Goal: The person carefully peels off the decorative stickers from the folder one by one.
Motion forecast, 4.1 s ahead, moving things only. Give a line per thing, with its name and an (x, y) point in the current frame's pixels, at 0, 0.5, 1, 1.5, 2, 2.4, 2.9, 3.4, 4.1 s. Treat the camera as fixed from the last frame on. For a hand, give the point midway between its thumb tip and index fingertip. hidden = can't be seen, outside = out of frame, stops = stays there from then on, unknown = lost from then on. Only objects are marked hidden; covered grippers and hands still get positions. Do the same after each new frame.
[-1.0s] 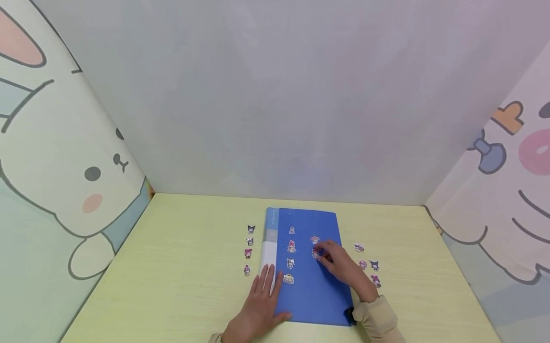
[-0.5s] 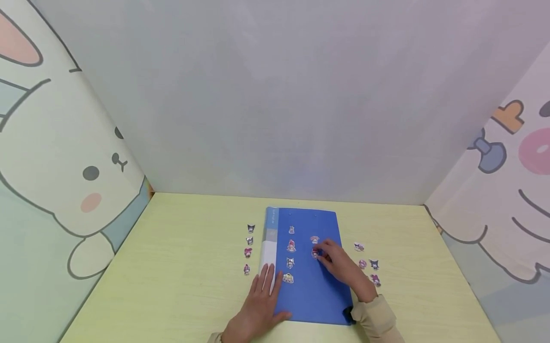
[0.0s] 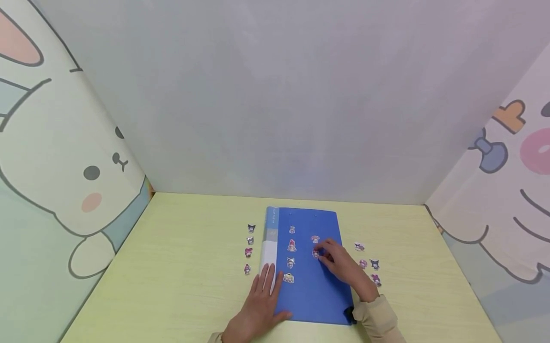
pink-hooded character sticker: (315, 253) (315, 253) (315, 254) (316, 254) (317, 254) (318, 254) (327, 254) (348, 253) (367, 254)
right hand: (318, 258) (318, 258) (319, 258) (318, 257) (318, 256) (319, 257) (334, 258) (356, 258) (375, 258)

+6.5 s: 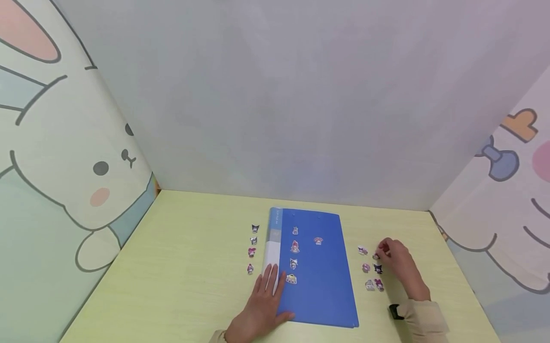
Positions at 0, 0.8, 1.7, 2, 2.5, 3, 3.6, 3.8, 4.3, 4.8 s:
right hand: (382, 254) (354, 246) (330, 244) (326, 245) (324, 247) (323, 246) stops

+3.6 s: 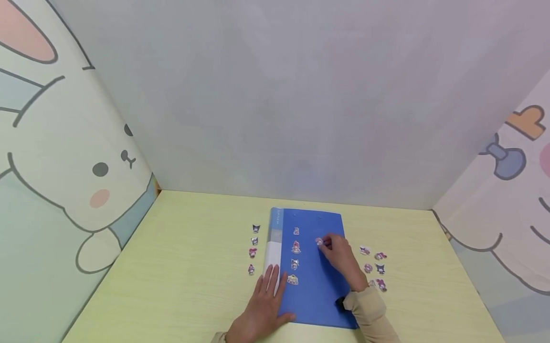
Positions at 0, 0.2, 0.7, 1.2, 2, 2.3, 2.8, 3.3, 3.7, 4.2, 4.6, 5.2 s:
pale pink character sticker: (320, 242) (319, 242) (319, 241) (319, 242) (318, 242) (318, 244) (323, 243) (337, 242) (349, 239) (358, 241) (366, 242) (374, 245)
right hand: (324, 247) (324, 246) (321, 244) (321, 245) (321, 245) (322, 247) (326, 245) (340, 244) (353, 242) (362, 242) (370, 244) (378, 247)

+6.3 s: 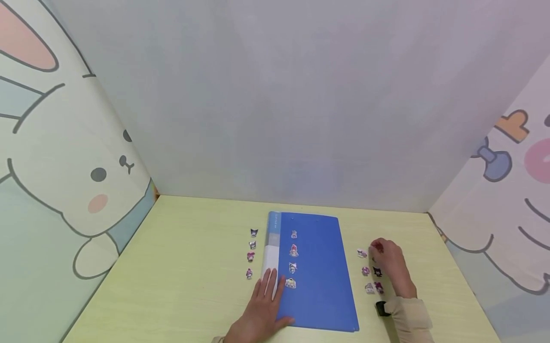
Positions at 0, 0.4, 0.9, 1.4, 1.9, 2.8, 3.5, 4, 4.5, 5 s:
left hand: (290, 303) (289, 303) (290, 302) (289, 302) (289, 304) (290, 284) (291, 285) (292, 283) (291, 286) (279, 284)
right hand: (375, 251) (367, 252) (357, 259) (343, 271) (332, 284) stops

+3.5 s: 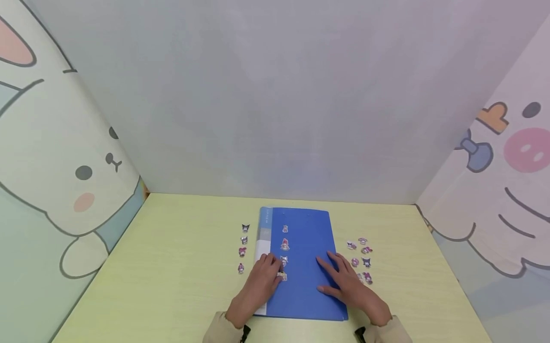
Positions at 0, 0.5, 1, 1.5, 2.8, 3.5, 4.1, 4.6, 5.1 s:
wide cream character sticker: (282, 276) (283, 277) (282, 278) (271, 276) (231, 269) (230, 269) hidden hidden (230, 270)
left hand: (282, 279) (283, 277) (282, 280) (270, 277) (229, 271) (227, 272) (238, 266) (252, 260) (266, 260)

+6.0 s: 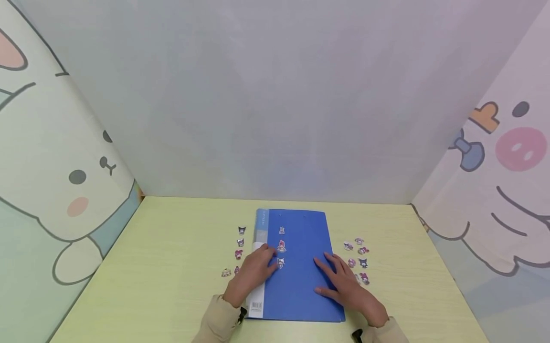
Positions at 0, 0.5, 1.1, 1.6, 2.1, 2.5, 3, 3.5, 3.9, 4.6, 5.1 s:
white dark-eared character sticker: (280, 263) (280, 262) (281, 263) (281, 264) (280, 265) (275, 264) (266, 258) (255, 254) (245, 256) (232, 256) (226, 258)
left hand: (277, 263) (279, 267) (281, 266) (280, 267) (279, 265) (274, 263) (265, 259) (253, 257) (243, 258) (229, 258) (222, 262)

